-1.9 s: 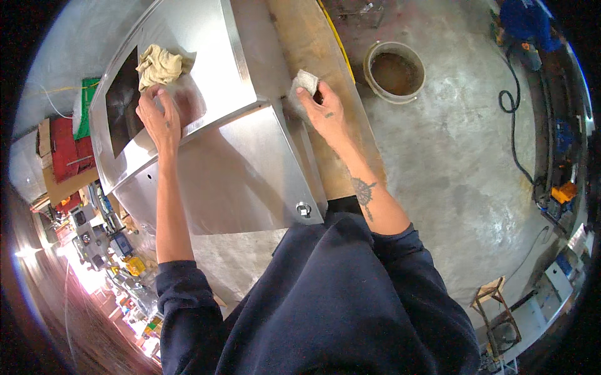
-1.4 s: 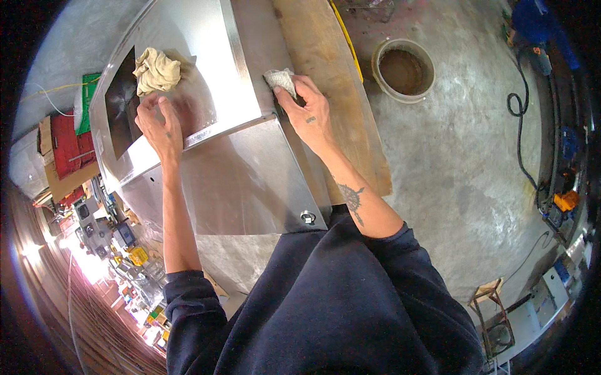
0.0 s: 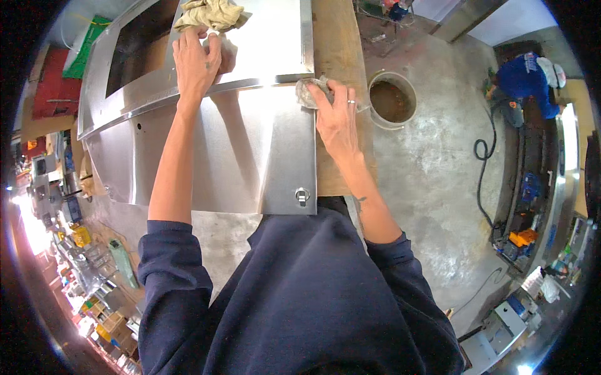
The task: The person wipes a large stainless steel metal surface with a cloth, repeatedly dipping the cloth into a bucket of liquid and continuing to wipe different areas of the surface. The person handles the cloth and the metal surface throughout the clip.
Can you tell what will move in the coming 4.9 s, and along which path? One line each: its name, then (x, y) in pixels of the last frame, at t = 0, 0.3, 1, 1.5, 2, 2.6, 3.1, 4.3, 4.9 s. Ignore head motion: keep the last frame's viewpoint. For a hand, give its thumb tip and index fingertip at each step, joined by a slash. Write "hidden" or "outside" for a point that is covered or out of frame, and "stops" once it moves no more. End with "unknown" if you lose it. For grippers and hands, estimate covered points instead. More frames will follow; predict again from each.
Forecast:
gray-white wiping cloth: (311, 92) (307, 91) (356, 160) (314, 146) (276, 90) (260, 105) (255, 82) (170, 105) (168, 111)
left hand: (213, 38)/(203, 30) (228, 31)/(214, 22) (334, 187)/(338, 136) (296, 138)/(296, 129) (270, 189)/(277, 174) (214, 239)/(215, 227) (220, 248)/(221, 240) (240, 268)/(239, 261) (216, 269)/(217, 262)
right hand: (322, 108)/(311, 87) (322, 103)/(309, 81) (359, 164)/(359, 147) (334, 173)/(335, 138) (278, 107)/(274, 87) (230, 96)/(225, 83) (252, 92)/(245, 78) (160, 112)/(150, 103) (158, 108)/(151, 100)

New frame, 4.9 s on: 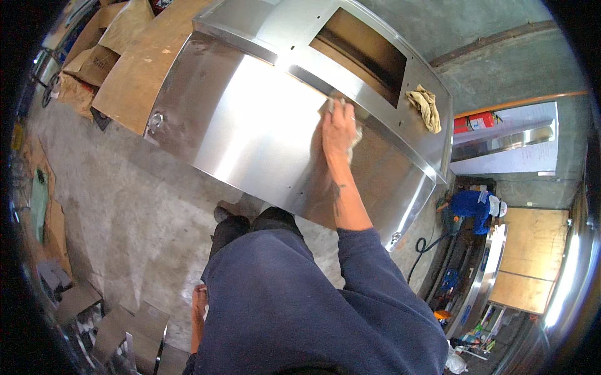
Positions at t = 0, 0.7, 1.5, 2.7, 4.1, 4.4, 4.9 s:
gray-white wiping cloth: (351, 129) (299, 79) (287, 63) (155, 157) (276, 96) (277, 98) (225, 127)
left hand: (204, 289)/(205, 281) (194, 276)/(195, 270) (205, 287)/(204, 283) (103, 110)/(110, 109) (209, 45)/(213, 42) (206, 45)/(209, 44) (173, 78)/(174, 77)
right hand: (332, 113)/(338, 103) (267, 74)/(272, 63) (244, 60)/(247, 50) (98, 63)/(99, 65) (257, 22)/(274, 14) (260, 23)/(277, 15) (262, 20)/(277, 13)

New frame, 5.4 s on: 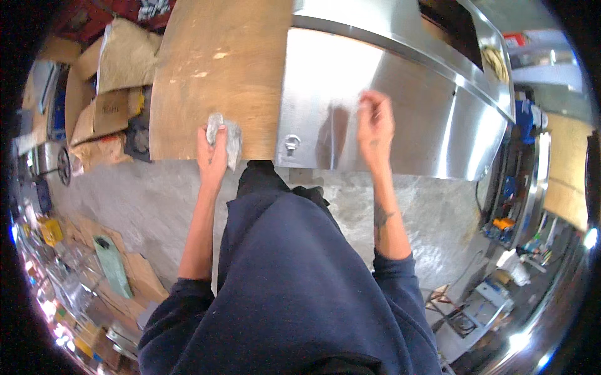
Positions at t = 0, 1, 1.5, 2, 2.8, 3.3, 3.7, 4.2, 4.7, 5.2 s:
gray-white wiping cloth: (225, 137) (401, 212) (461, 133) (441, 106) (441, 106) (434, 119) (449, 121) (461, 120) (471, 117) (474, 114)
left hand: (223, 129)/(219, 125) (454, 201)/(447, 202) (486, 192)/(479, 190) (495, 169)/(491, 168) (463, 131)/(458, 129) (465, 128)/(460, 125) (466, 133)/(462, 132) (465, 145)/(462, 144) (465, 183)/(462, 185) (512, 125)/(512, 121)
right hand: (365, 103)/(364, 97) (458, 231)/(452, 230) (512, 185)/(507, 180) (489, 172)/(486, 170) (449, 119)/(447, 115) (431, 128)/(428, 120) (444, 125)/(442, 123) (457, 119)/(454, 117) (468, 116)/(466, 111) (471, 110)/(467, 108)

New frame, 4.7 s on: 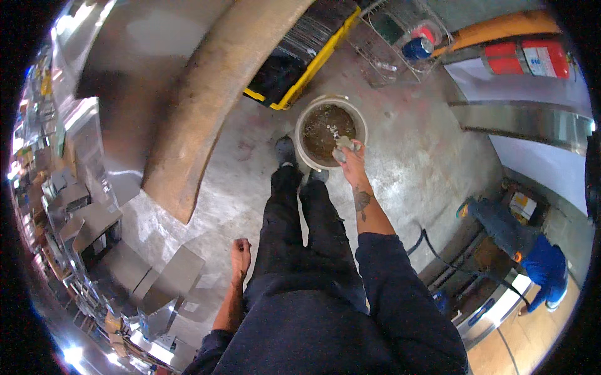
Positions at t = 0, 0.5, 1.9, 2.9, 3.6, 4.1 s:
gray-white wiping cloth: (344, 148) (348, 144) hidden outside (220, 25) outside
left hand: (245, 238)/(246, 239) (77, 115)/(71, 103) (79, 43)/(81, 32) (78, 53)/(82, 37) (78, 54)/(82, 39) (82, 42)/(84, 32)
right hand: (342, 145)/(350, 137) (343, 132)/(350, 131) outside outside (211, 40)/(229, 19) outside

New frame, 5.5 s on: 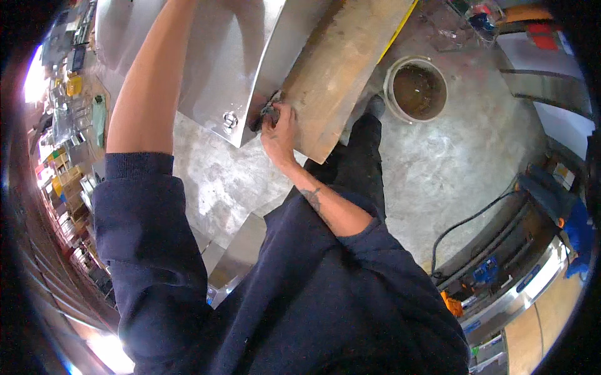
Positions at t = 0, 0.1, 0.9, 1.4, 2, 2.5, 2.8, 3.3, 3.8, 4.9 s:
gray-white wiping cloth: (270, 112) (270, 113) (263, 119) (264, 122) (280, 53) outside outside outside outside hidden
right hand: (263, 119)/(271, 106) (265, 120)/(273, 108) (253, 121)/(264, 111) (255, 118)/(265, 114) (297, 37)/(311, 32) outside outside outside outside unknown

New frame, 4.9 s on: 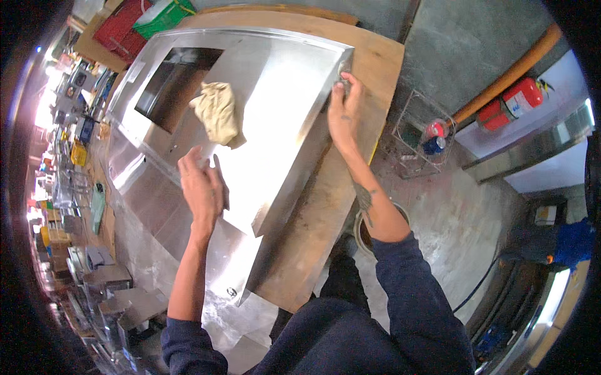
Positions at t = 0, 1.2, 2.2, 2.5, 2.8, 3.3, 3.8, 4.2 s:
gray-white wiping cloth: (344, 77) (264, 182) (287, 176) (255, 154) (279, 152) (273, 153) (215, 139) (282, 75)
crumpled pale yellow rag: (217, 112) (111, 118) (126, 90) stops
left hand: (206, 166)/(197, 148) (106, 115)/(114, 102) (132, 93)/(130, 85) stops
right hand: (335, 79)/(342, 67) (272, 197)/(271, 176) (295, 171)/(312, 170) (262, 141)/(270, 134) (285, 131)/(307, 132) (265, 154)/(288, 134) (207, 152)/(221, 129) (260, 83)/(289, 65)

